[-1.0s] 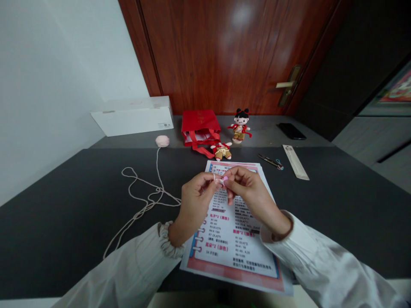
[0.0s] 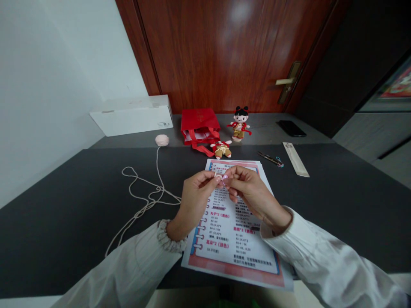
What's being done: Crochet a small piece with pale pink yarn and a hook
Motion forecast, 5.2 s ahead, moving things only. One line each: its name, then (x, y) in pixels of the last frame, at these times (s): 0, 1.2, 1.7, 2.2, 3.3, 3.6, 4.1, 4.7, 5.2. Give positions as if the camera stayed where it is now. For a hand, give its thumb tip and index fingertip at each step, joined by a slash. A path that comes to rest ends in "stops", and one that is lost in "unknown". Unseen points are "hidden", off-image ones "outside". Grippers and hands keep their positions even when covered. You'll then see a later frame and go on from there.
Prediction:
left hand: (223, 179)/(222, 182) (223, 179)/(224, 184) (222, 177)/(222, 181) (222, 179)/(223, 181) (223, 178)/(223, 182) (223, 178)/(225, 183) (223, 179)/(227, 179) (224, 177)/(227, 179) (227, 181)/(229, 173)
right hand: (221, 180)/(226, 180) (220, 178)/(227, 181) (220, 179)/(224, 181) (221, 177)/(222, 180) (223, 178)/(224, 179) (224, 176)/(225, 178) (225, 170)/(226, 174) (226, 172)/(230, 172) (226, 174)/(231, 178)

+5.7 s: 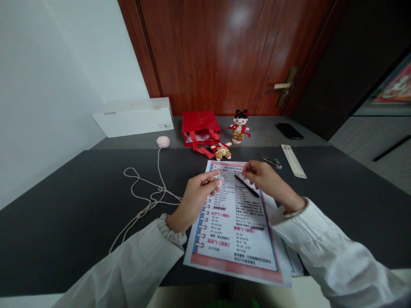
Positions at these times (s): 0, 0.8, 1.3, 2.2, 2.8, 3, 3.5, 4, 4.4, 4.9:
small pale pink crochet piece: (220, 182) (216, 182) (220, 183) (226, 190) (225, 193) (225, 193) (225, 194) (224, 193) (222, 190) (221, 189)
dark red crochet hook: (247, 186) (264, 184) (254, 192) (250, 186) (251, 195) (250, 195) (249, 192) (245, 187) stops
left hand: (223, 182)/(222, 172) (221, 181)/(220, 172) (224, 183)/(226, 174) (230, 191)/(215, 161) (229, 192)/(212, 167) (229, 192)/(214, 168) (228, 193)/(212, 166) (227, 192)/(211, 165) (225, 189)/(208, 164) (225, 189)/(206, 163)
right hand: (242, 177)/(244, 178) (239, 180)/(247, 180) (232, 185)/(238, 186) (231, 184)/(231, 186) (230, 191)/(231, 193) (228, 191)/(230, 194) (229, 190)/(230, 194) (231, 188)/(232, 188) (231, 186)/(232, 185) (233, 185)/(233, 184)

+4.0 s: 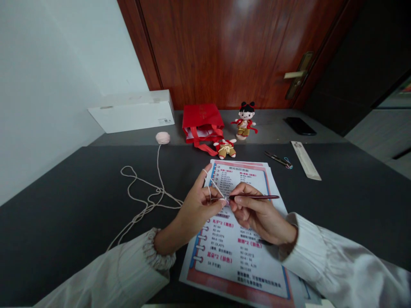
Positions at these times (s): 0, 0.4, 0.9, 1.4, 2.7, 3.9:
small pale pink crochet piece: (226, 201) (224, 197) (222, 196) (222, 197) (217, 194) (218, 197)
dark red crochet hook: (252, 197) (251, 197) (251, 194) (252, 194) (263, 201) (263, 209)
left hand: (230, 202)/(211, 167) (227, 198)/(208, 166) (227, 198)/(206, 165) (226, 199)/(208, 167) (221, 195)/(203, 166) (223, 198)/(200, 162)
right hand: (235, 198)/(235, 197) (235, 195)/(235, 193) (237, 193)/(237, 192) (236, 196)/(238, 193) (240, 196)/(242, 199) (237, 204)/(239, 206)

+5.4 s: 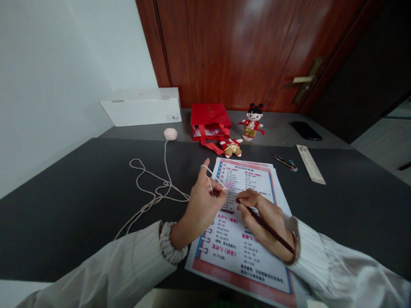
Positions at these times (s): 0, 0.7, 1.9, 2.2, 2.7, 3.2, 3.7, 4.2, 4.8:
small pale pink crochet piece: (225, 191) (232, 198) (224, 191) (224, 194) (228, 198) (231, 201) (234, 203) (234, 200) (228, 201)
dark red crochet hook: (262, 222) (261, 225) (264, 199) (266, 216) (259, 195) (262, 200) (263, 202) (255, 237) (270, 209)
left hand: (228, 192)/(208, 160) (234, 200)/(228, 174) (226, 192)/(210, 157) (225, 194)/(218, 160) (233, 200)/(216, 162) (236, 202)/(216, 163) (238, 205)/(218, 165) (238, 201)/(229, 171) (231, 204)/(230, 176)
right hand: (242, 208)/(241, 210) (241, 212)/(235, 214) (245, 194)/(246, 200) (243, 207)/(243, 209) (246, 193)/(248, 193) (243, 198)/(244, 199) (241, 201)/(241, 200) (239, 210)/(234, 214) (246, 205)/(246, 202)

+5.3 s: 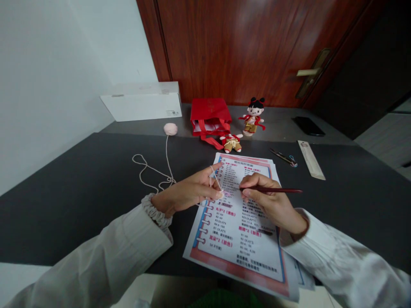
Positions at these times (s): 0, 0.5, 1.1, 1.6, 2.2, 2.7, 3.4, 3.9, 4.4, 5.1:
small pale pink crochet piece: (221, 194) (219, 203) (223, 199) (226, 192) (224, 190) (224, 191) (223, 188) (230, 197) (230, 186) (223, 184)
dark red crochet hook: (267, 190) (266, 193) (258, 185) (261, 184) (271, 196) (268, 208) (259, 222) (259, 213) (261, 200) (265, 191)
pink stitch marker: (227, 193) (225, 203) (228, 197) (230, 190) (229, 189) (229, 186) (227, 182) (231, 182) (235, 182) (228, 180)
left hand: (224, 197)/(224, 166) (221, 208)/(231, 174) (228, 202)/(230, 167) (231, 196)/(223, 156) (229, 194)/(223, 158) (228, 192)/(222, 160) (221, 189)/(221, 161) (231, 198)/(229, 168) (236, 189)/(233, 161) (225, 185)/(219, 155)
right hand: (242, 192)/(242, 190) (244, 201)/(243, 198) (243, 190)/(243, 190) (239, 186)/(243, 188) (243, 193)/(246, 197) (241, 198)/(245, 204) (238, 203)/(234, 212) (236, 204)/(232, 207) (236, 193)/(237, 194) (240, 186)/(243, 191)

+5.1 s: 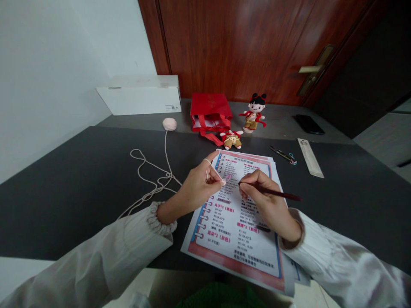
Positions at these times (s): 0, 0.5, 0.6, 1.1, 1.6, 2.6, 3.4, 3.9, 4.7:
small pale pink crochet piece: (223, 182) (223, 186) (225, 187) (229, 189) (222, 189) (221, 206) (225, 196) (223, 194) (223, 189)
dark red crochet hook: (266, 191) (266, 185) (260, 181) (249, 228) (268, 192) (260, 188) (270, 188) (266, 216) (264, 218)
left hand: (226, 184)/(220, 153) (226, 188)/(229, 167) (228, 190)/(230, 165) (232, 190)/(231, 169) (225, 193)/(231, 173) (224, 209)/(236, 192) (228, 200)/(235, 181) (227, 195)/(231, 185) (228, 192)/(230, 181)
right hand: (241, 185)/(244, 190) (241, 186)/(245, 189) (241, 182)/(245, 185) (235, 200)/(229, 204) (241, 191)/(245, 190) (244, 196)/(247, 194) (243, 191)/(247, 195) (240, 202)/(242, 209) (238, 204)/(239, 209)

